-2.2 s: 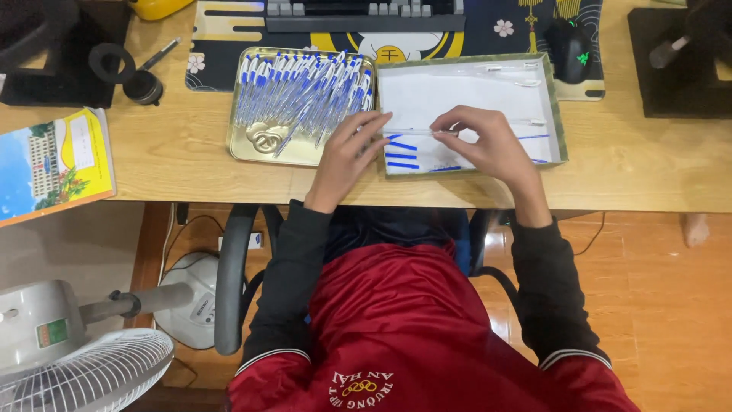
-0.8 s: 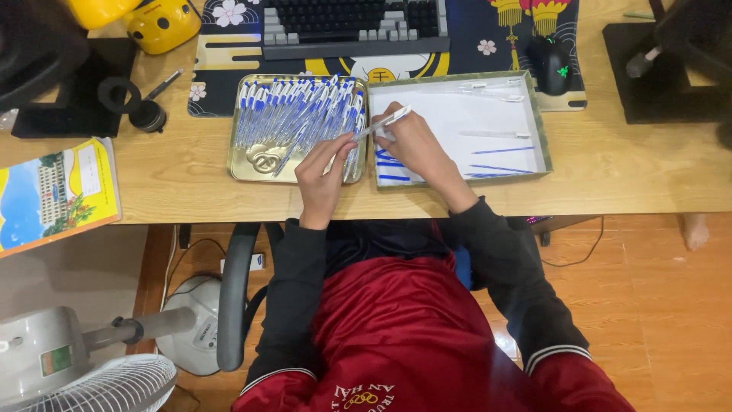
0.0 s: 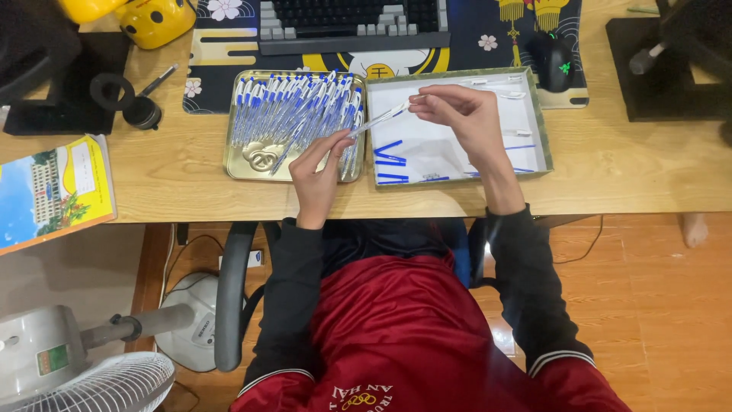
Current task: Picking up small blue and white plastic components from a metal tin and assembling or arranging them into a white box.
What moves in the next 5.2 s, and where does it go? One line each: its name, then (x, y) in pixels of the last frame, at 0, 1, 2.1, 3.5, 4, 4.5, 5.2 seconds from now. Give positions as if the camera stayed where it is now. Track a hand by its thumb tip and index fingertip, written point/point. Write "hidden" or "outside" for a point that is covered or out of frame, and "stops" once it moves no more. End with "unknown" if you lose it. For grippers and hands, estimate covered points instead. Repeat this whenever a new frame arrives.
clear pen barrel with white clip: (379, 120) (390, 128) (391, 131) (393, 142) (386, 127) (387, 124) (393, 129)
thin blue ink refill: (511, 148) (511, 148) (485, 125) (426, 133) hidden hidden hidden
blue plastic pen plunger: (388, 145) (388, 145) (388, 145) (388, 145) (388, 145) (423, 121) (446, 101)
left hand: (348, 141)/(351, 129) (367, 150)/(373, 140) (366, 152)/(371, 140) (368, 154)/(375, 142) (359, 150)/(368, 138) (362, 150)/(369, 139) (365, 153)/(372, 142)
right hand: (424, 99)/(418, 88) (417, 117)/(411, 105) (484, 134)/(480, 123) (428, 132)/(422, 123) (415, 137)/(408, 124) (419, 136)/(424, 127) (428, 112)/(425, 106)

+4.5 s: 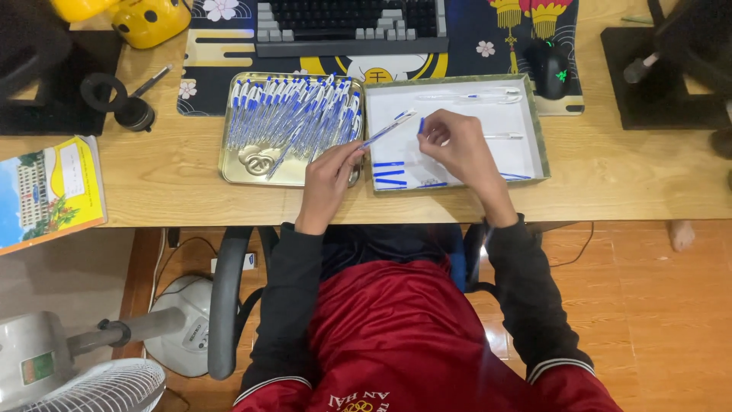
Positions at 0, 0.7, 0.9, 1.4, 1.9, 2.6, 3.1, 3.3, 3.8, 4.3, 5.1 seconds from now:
blue plastic pen plunger: (422, 126) (447, 108) (446, 106) (448, 107) (438, 111) (434, 118) (437, 116) (435, 117) (442, 113) (440, 115) (428, 127)
right hand: (417, 141)/(423, 132) (428, 118)/(424, 111) (429, 116)/(425, 111) (432, 115)/(428, 113) (422, 123)/(417, 118) (451, 106)/(425, 111) (458, 101)/(441, 106) (448, 104)/(432, 108) (455, 96)/(440, 108) (457, 99)/(438, 108) (442, 124)/(423, 119)

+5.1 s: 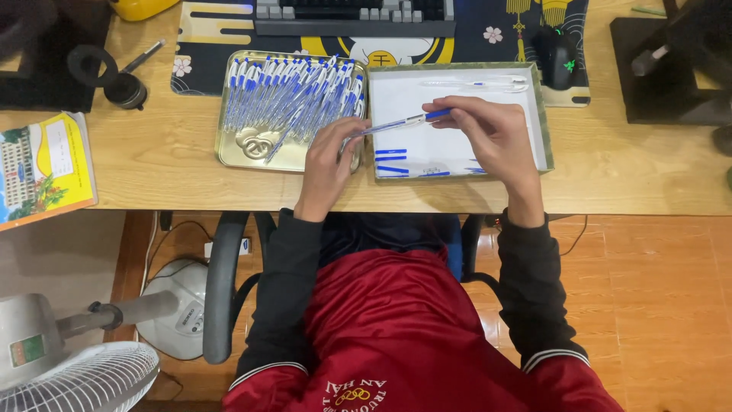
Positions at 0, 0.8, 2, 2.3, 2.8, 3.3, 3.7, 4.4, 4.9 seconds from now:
clear pen barrel with white clip: (391, 125) (391, 125) (395, 135) (400, 128) (319, 82) hidden hidden hidden hidden
blue plastic pen plunger: (439, 113) (435, 116) (422, 128) (427, 118) (330, 54) hidden hidden hidden hidden
clear pen barrel with white clip: (522, 126) (522, 126) (522, 126) (522, 126) (522, 126) (522, 126) (491, 123) (449, 118) (416, 75)
left hand: (359, 137)/(367, 126) (357, 137)/(367, 127) (366, 147)/(378, 139) (370, 147)/(376, 136) (312, 124)/(312, 114) (311, 114)/(299, 98) (359, 103)/(363, 89) (405, 133)/(414, 127) (376, 101)/(383, 92)
right hand: (453, 110)/(433, 104) (446, 108)/(434, 113) (418, 133)/(396, 128) (399, 129)/(391, 124) (430, 117)/(425, 97) (507, 118)/(510, 101) (499, 130)/(496, 120) (444, 128)/(439, 106) (433, 181)/(429, 165)

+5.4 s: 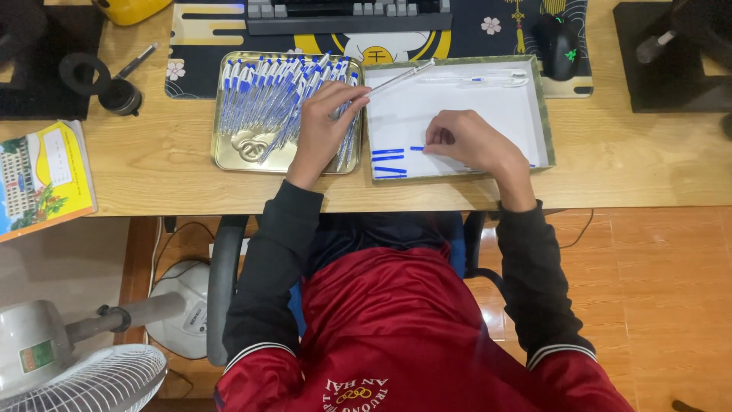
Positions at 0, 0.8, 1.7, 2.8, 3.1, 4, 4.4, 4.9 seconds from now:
clear pen barrel with white clip: (399, 78) (400, 87) (377, 89) (397, 100) (394, 90) (366, 101) (373, 113) (381, 100)
small metal spring: hidden (431, 125) (393, 118) (394, 111) (394, 109) (395, 116) (400, 115) (433, 90)
small metal spring: hidden hidden (392, 119) (393, 114) (393, 113) (394, 119) (396, 118) (412, 132)
left hand: (367, 99)/(373, 90) (372, 105)/(378, 99) (391, 121)/(390, 111) (393, 117)/(391, 119) (386, 111)/(392, 109) (392, 118)/(397, 107) (394, 124)/(399, 127) (390, 123)/(400, 117)
right hand: (425, 154)/(428, 144) (435, 129)/(429, 121) (397, 122)/(399, 112) (391, 120)/(397, 104) (395, 114)/(395, 106) (399, 117)/(395, 110) (402, 121)/(399, 108) (435, 92)/(431, 92)

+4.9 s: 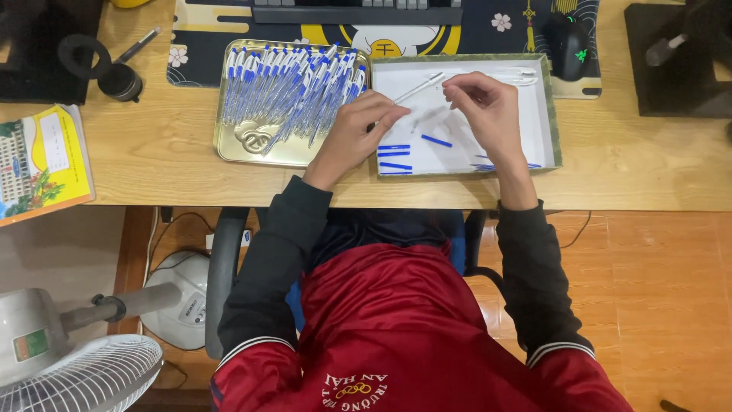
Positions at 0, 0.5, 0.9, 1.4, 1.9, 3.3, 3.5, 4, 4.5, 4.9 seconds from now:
clear pen barrel with white clip: (412, 92) (421, 92) (423, 97) (424, 97) (428, 109) (422, 68) (423, 70) (427, 73) (431, 81) (432, 87)
small metal spring: (445, 85) (458, 76) (458, 78) hidden hidden hidden hidden hidden hidden hidden
left hand: (400, 118)/(411, 111) (405, 125)/(418, 113) (406, 126)/(418, 117) (406, 127)/(417, 122) (408, 128)/(419, 130) (385, 92)/(390, 80) (385, 93)/(392, 81) (388, 96)/(395, 85) (391, 99)/(398, 90) (391, 103)/(402, 94)
right hand: (447, 87)/(443, 86) (463, 75)/(459, 73) (465, 76)/(459, 71) (467, 74)/(459, 72) (462, 95)/(452, 95) (450, 169)/(448, 165) (469, 155)/(463, 141) (489, 160)/(489, 151) (488, 173)/(487, 146) (483, 160)/(485, 154)

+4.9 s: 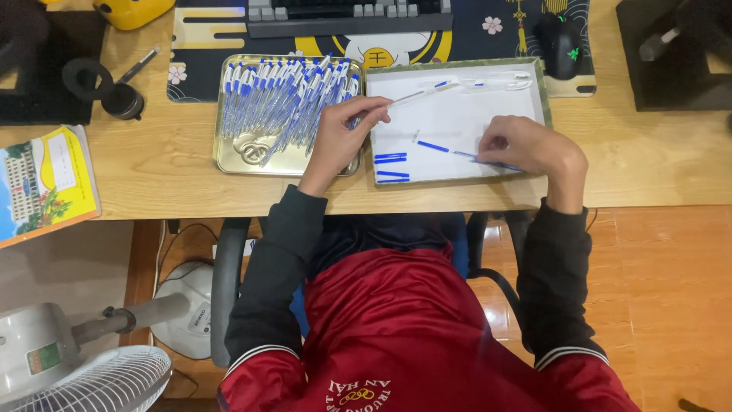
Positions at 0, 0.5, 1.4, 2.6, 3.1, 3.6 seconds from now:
blue plastic pen plunger: (433, 147) (433, 147) (433, 147) (431, 146) (460, 102) (478, 84)
thin blue ink refill: (485, 159) (505, 90) (503, 93) hidden hidden hidden
right hand: (478, 162)/(479, 156) (510, 88)/(506, 90) (507, 91)/(503, 93) (444, 151)/(445, 134) (465, 116)/(466, 102) (489, 87)/(488, 79)

